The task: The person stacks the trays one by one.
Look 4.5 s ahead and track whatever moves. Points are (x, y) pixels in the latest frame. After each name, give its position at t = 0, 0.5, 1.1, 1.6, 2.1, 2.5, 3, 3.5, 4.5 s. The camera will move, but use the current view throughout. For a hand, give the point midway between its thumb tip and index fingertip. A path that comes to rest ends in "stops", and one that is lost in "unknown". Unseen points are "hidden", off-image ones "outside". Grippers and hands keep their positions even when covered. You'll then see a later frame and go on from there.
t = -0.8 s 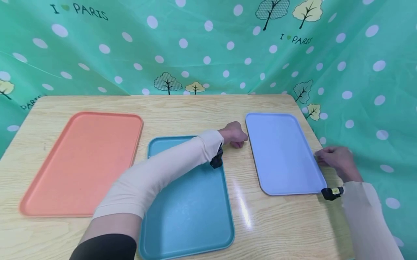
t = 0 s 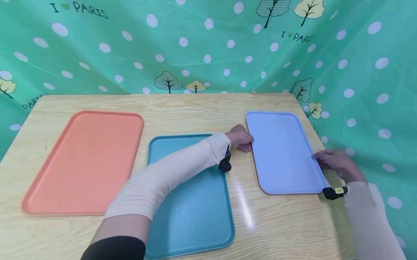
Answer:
light blue tray: (284, 151) (281, 151) (276, 148) (266, 143) (252, 143) (236, 145) (217, 152) (203, 161) (186, 179)
left hand: (250, 144) (247, 143) (242, 138) (229, 134) (212, 134) (194, 137) (174, 145) (158, 156) (142, 174)
right hand: (312, 160) (311, 160) (308, 158) (300, 152) (286, 149) (272, 149) (253, 155) (242, 164) (226, 184)

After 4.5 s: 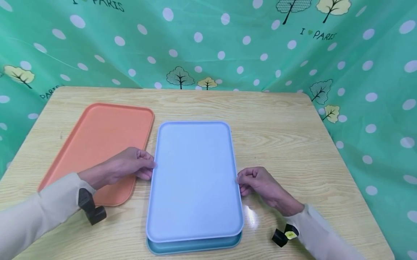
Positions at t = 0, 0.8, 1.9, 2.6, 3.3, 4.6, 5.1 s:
light blue tray: (195, 177) (194, 186) stops
left hand: (151, 169) (151, 176) (151, 179) (136, 172) (101, 152) (58, 147) unknown
right hand: (235, 184) (234, 192) (236, 195) (222, 177) (165, 149) (153, 124) (147, 128)

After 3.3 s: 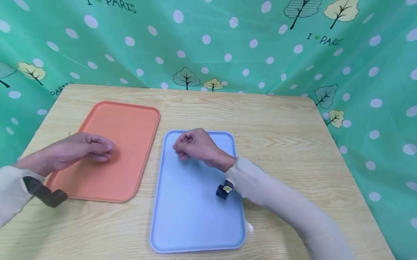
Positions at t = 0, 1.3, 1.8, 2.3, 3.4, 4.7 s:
salmon pink tray: (109, 148) (109, 148) (110, 147) (111, 148) (138, 146) (183, 175)
left hand: (109, 150) (68, 143) unknown
right hand: (171, 149) (159, 124) (154, 127) (153, 125) (179, 118) (220, 141)

